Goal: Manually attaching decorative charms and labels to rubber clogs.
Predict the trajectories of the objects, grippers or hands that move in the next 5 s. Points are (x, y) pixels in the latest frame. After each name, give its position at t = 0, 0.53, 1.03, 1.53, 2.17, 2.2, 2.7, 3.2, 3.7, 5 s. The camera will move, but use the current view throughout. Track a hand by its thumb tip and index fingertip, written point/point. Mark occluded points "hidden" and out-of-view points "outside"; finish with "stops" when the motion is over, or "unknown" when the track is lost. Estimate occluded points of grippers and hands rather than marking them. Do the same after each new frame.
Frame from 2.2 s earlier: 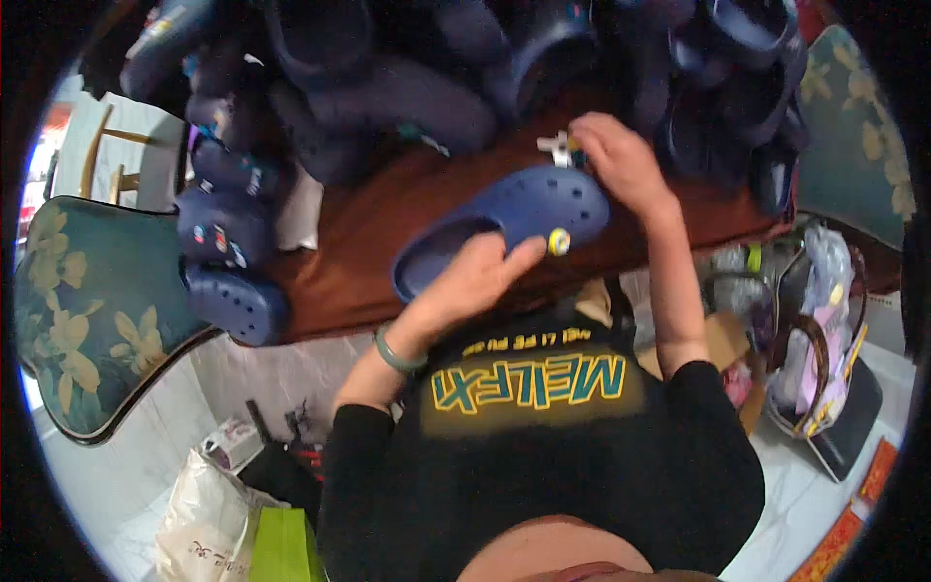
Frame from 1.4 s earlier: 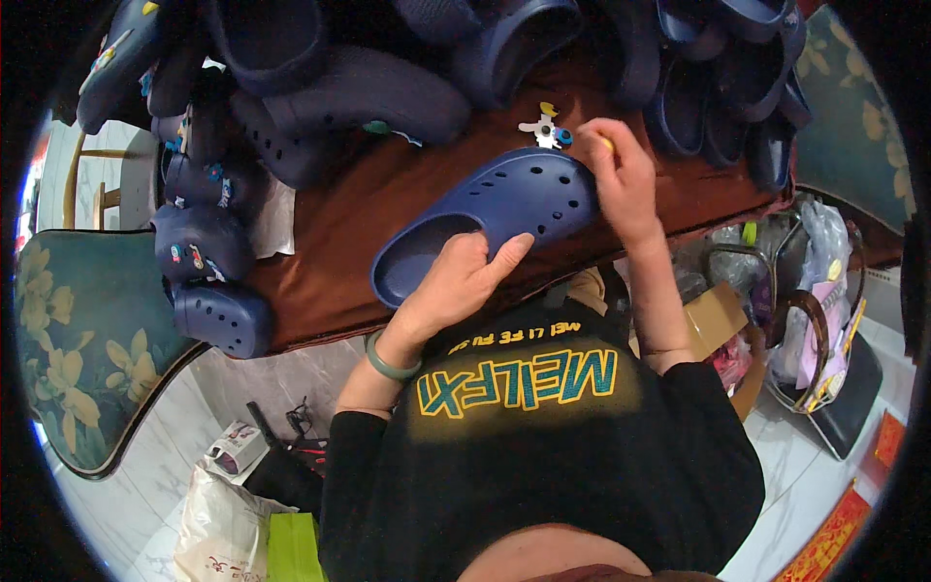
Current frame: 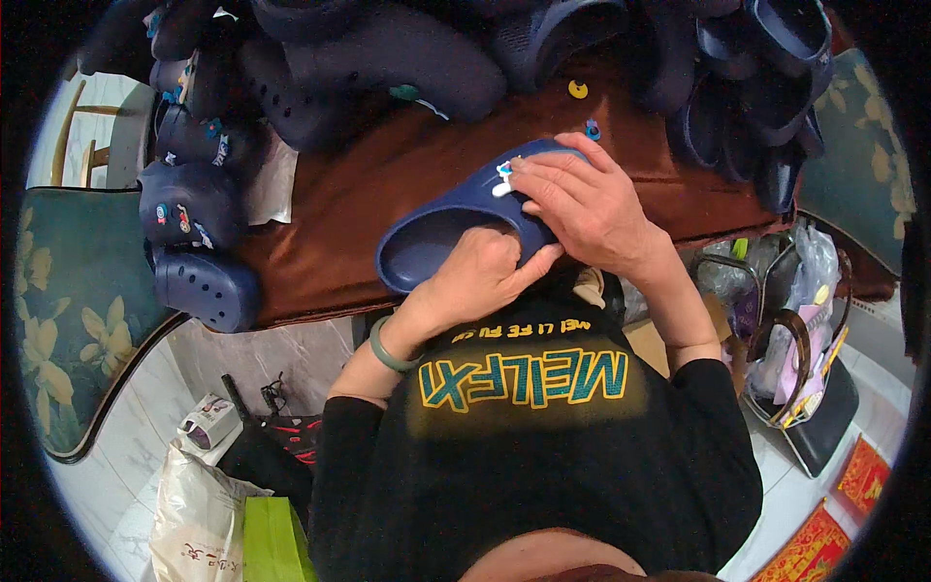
navy rubber clog: (487, 214) (481, 215) (510, 212) (505, 203) (493, 203) stops
white and blue cartoon charm: (506, 178) (510, 173) (511, 170) (492, 160) (494, 161) (493, 161) (497, 161) (497, 159) (502, 161) (474, 167)
yellow donut charm: hidden hidden (615, 167) (623, 167) (558, 217) (556, 216) (578, 199) (563, 206) (567, 214) (535, 229)
left hand: (553, 261)/(524, 252) (553, 248)/(510, 259) (547, 245)/(500, 258) (535, 227)/(523, 223) (524, 241)/(528, 231) (525, 240)/(530, 230) (534, 241)/(528, 236) (533, 241)/(526, 236) (537, 244)/(521, 243) (506, 251)/(506, 232)
right hand: (530, 204)/(527, 179) (536, 187)/(537, 169) (645, 132)/(642, 121) (616, 178)/(620, 160) (560, 227)/(568, 210) (559, 226)/(568, 208) (573, 214)/(572, 192) (555, 221)/(570, 203) (560, 227)/(577, 212) (605, 140)/(609, 127)

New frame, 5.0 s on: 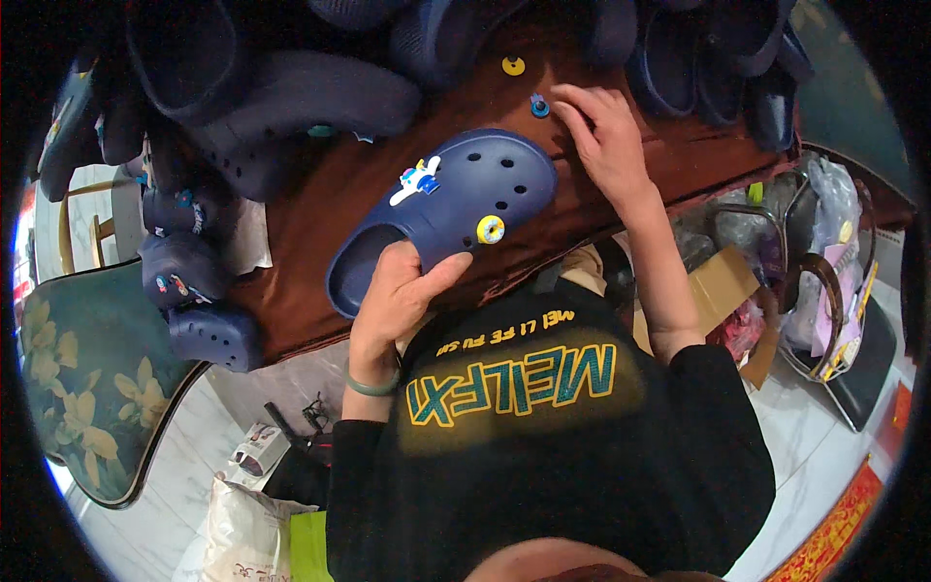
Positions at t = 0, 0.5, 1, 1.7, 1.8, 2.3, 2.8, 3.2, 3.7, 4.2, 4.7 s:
navy rubber clog: (441, 215) (430, 219) (435, 219) (434, 219) (435, 218) (435, 218) (428, 216) (430, 216) (425, 212) (425, 226) (424, 216)
white and blue cartoon charm: (416, 179) (415, 180) (422, 180) (428, 175) (427, 175) (429, 173) (416, 169) (412, 170) (415, 165) (427, 180) (431, 168)
yellow donut charm: (490, 228) (489, 228) (496, 230) (503, 225) (501, 224) (504, 224) (494, 213) (491, 215) (492, 208) (497, 221) (500, 211)
blue lollipop charm: (538, 105) (527, 167) (520, 189) (521, 184) (518, 183) (531, 184) (516, 170) (515, 175) (511, 168) hidden hidden
left hand: (462, 258)/(465, 236) (467, 255)/(471, 232) (472, 259)/(473, 245) (475, 257)/(464, 250) (475, 257)/(466, 244) (477, 256)/(471, 243) (468, 242)/(463, 237) (468, 243)/(471, 227) (470, 239)/(467, 216) (479, 249)/(458, 253) (484, 238)/(466, 237)
right hand: (556, 112)/(558, 97) (537, 173)/(542, 158) (543, 210)/(542, 190) (536, 194)/(543, 185) (530, 192)/(542, 189) (544, 172)/(539, 142) (514, 184)/(509, 156) (535, 176)/(524, 136) (528, 167)/(519, 152) (529, 196)/(515, 170) (550, 169)/(523, 176)

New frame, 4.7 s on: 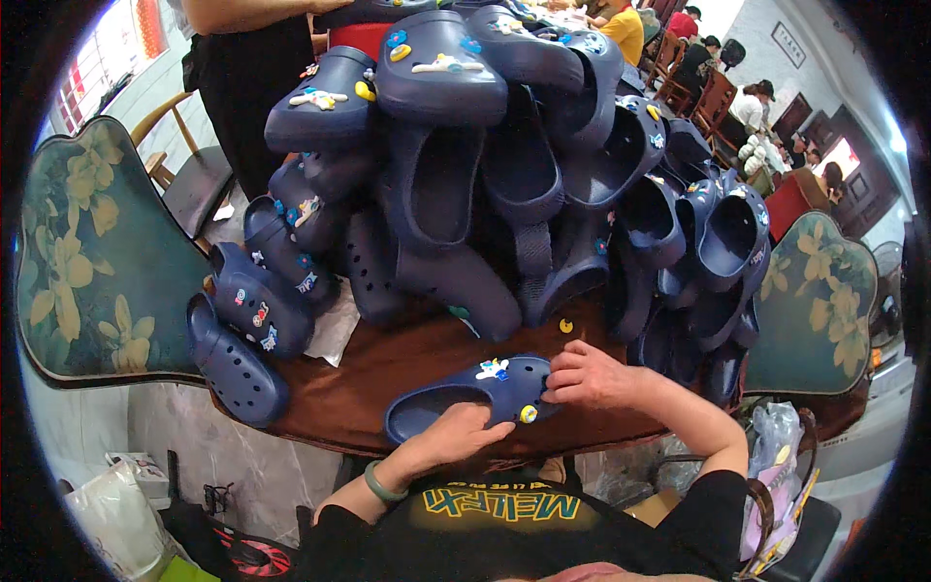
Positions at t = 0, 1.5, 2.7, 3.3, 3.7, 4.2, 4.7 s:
navy rubber clog: (473, 399) (471, 402) (462, 391) (464, 380) (524, 324) (649, 437) (745, 401)
white and blue cartoon charm: (493, 370) (484, 372) (482, 368) (486, 364) (580, 407) (649, 435) (757, 386)
yellow donut charm: (528, 413) (522, 418) (508, 412) (507, 402) (535, 345) (690, 442) (792, 383)
blue lollipop charm: hidden (547, 395) hidden hidden hidden (698, 466) (801, 405)
small yellow charm: (566, 326) (561, 341) hidden (530, 368) (558, 297) (676, 477) (781, 426)
left hand: (512, 427)/(491, 425) (503, 433)/(489, 428) (489, 422)/(486, 416) (488, 412)/(490, 404) (524, 385)/(521, 366) (577, 484)/(586, 473) (546, 444)/(554, 436)
right hand: (566, 397)/(550, 396) (562, 342)/(557, 337) (511, 372)/(521, 364) (511, 369)/(527, 353) (526, 439)/(588, 389) (597, 450)/(612, 435) (707, 425)/(721, 415)

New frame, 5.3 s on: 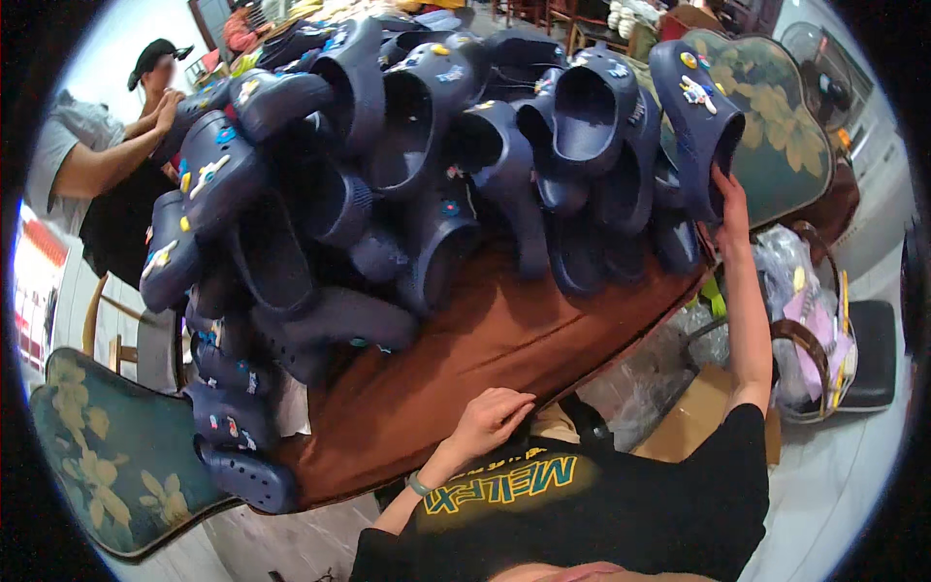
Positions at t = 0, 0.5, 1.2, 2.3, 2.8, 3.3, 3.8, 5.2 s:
navy rubber clog: (698, 124) (545, 89) (454, 97) hidden hidden (473, 151) stops
navy rubber clog: (419, 116) (419, 116) (419, 116) (461, 386) (434, 395) (422, 411) (427, 414) (431, 393)
white and blue cartoon charm: hidden hidden hidden (463, 333) (448, 352) (435, 359) (451, 342) (492, 294)
yellow heart charm: (439, 49) (439, 49) hidden (524, 305) (496, 349) hidden hidden (501, 344)
blue Alice label charm: (449, 74) (449, 74) hidden (513, 382) (476, 403) (481, 402) (477, 409) (481, 395)
left hand: (528, 408)/(531, 398) (533, 410)/(536, 398) (535, 409)/(538, 399) (418, 424)/(429, 366) (446, 424)/(438, 402) (472, 407)/(472, 394) (464, 416)/(465, 404) (472, 402)/(474, 394)
right hand: (715, 165)/(704, 161) (541, 85)/(550, 52) (462, 65)/(471, 59) (528, 325)/(524, 281) (484, 371)/(465, 323) (443, 353)/(447, 346) (449, 358)/(455, 338) (487, 356)/(501, 336)

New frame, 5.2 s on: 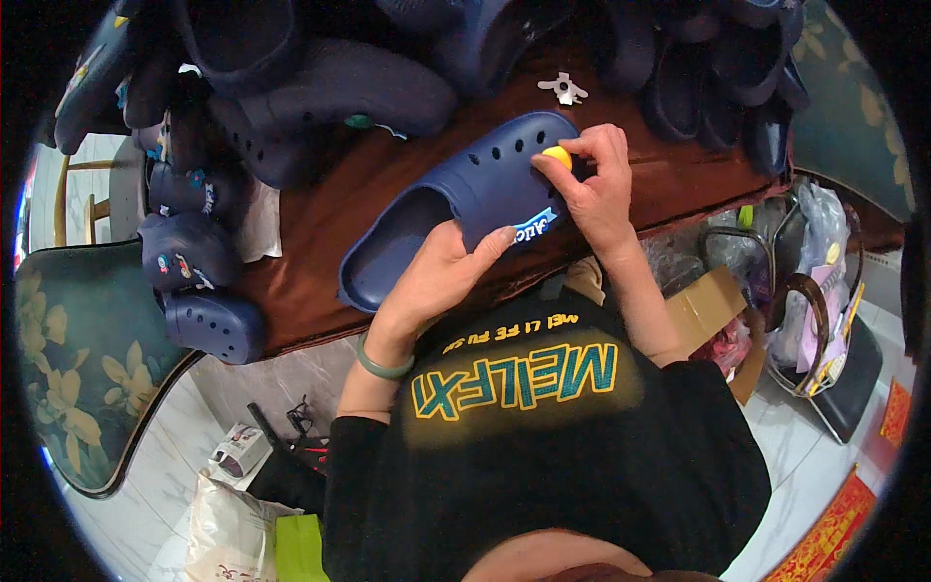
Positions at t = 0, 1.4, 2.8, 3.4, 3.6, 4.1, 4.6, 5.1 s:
yellow heart charm: (557, 157) (538, 138) (533, 138) (543, 157) (609, 128) (545, 139) (544, 142) (536, 137)
blue Alice label charm: (532, 226) (506, 203) (573, 125) (580, 138) stops
left hand: (510, 229)/(508, 216) (487, 205)/(487, 219) (482, 205)/(490, 182) (487, 222)/(492, 205) (505, 214)/(510, 202) (501, 210)/(514, 187) (506, 211)/(520, 195) (502, 203)/(512, 189)
right hand: (535, 168)/(561, 148) (519, 205)/(521, 197) (570, 136)/(578, 111) (552, 163)/(551, 148) (617, 130)/(607, 118) (560, 150)/(557, 131) (575, 172)/(550, 145) (570, 157)/(541, 139)

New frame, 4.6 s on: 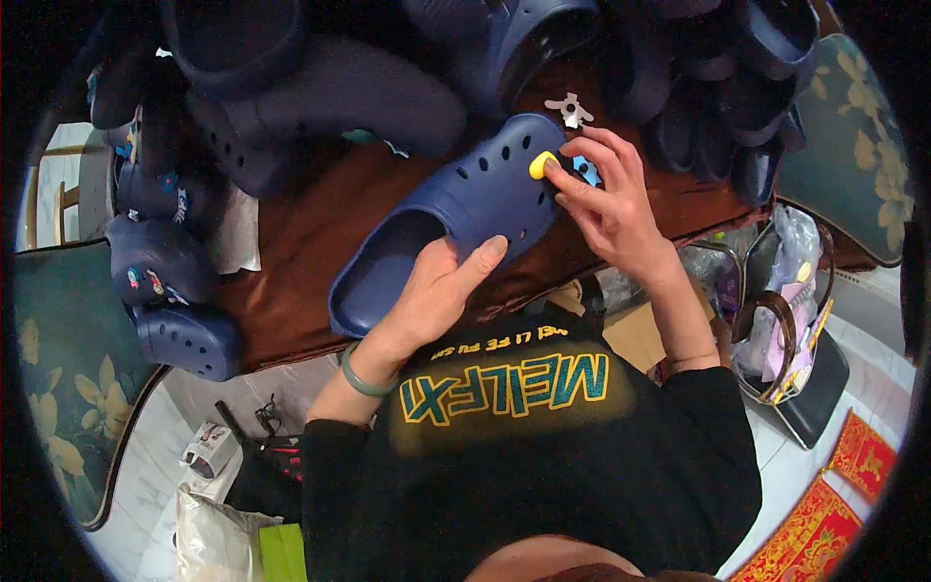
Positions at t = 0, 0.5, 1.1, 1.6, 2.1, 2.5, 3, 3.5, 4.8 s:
navy rubber clog: (451, 221) (454, 218) (455, 219) (448, 223) (445, 219) (447, 214) (448, 216) (448, 215) (445, 242)
white and blue cartoon charm: (569, 109) (569, 109) (565, 108) (598, 141) (497, 238) (501, 231) (495, 237) (496, 232) (513, 263)
yellow heart charm: (543, 164) (535, 157) (536, 159) (537, 160) (536, 158) (538, 155) (538, 156) (536, 156) (568, 190)
blue Alice label charm: (585, 169) (585, 169) (585, 169) (585, 169) (585, 169) (585, 169) (585, 169) (585, 169) (531, 153)
left hand: (503, 239)/(513, 218) (498, 230)/(506, 211) (484, 227)/(490, 205) (471, 214)/(493, 198) (504, 246)/(496, 232) (495, 246)/(485, 225) (472, 252)/(464, 253) (503, 251)/(486, 231) (512, 279)/(479, 272)
right hand: (569, 196)/(549, 169) (566, 180)/(540, 161) (573, 130)/(573, 112) (607, 148)/(602, 131) (512, 229)/(512, 215) (511, 253)/(508, 235) (495, 246)/(511, 233) (517, 252)/(517, 245) (540, 174)/(529, 157)

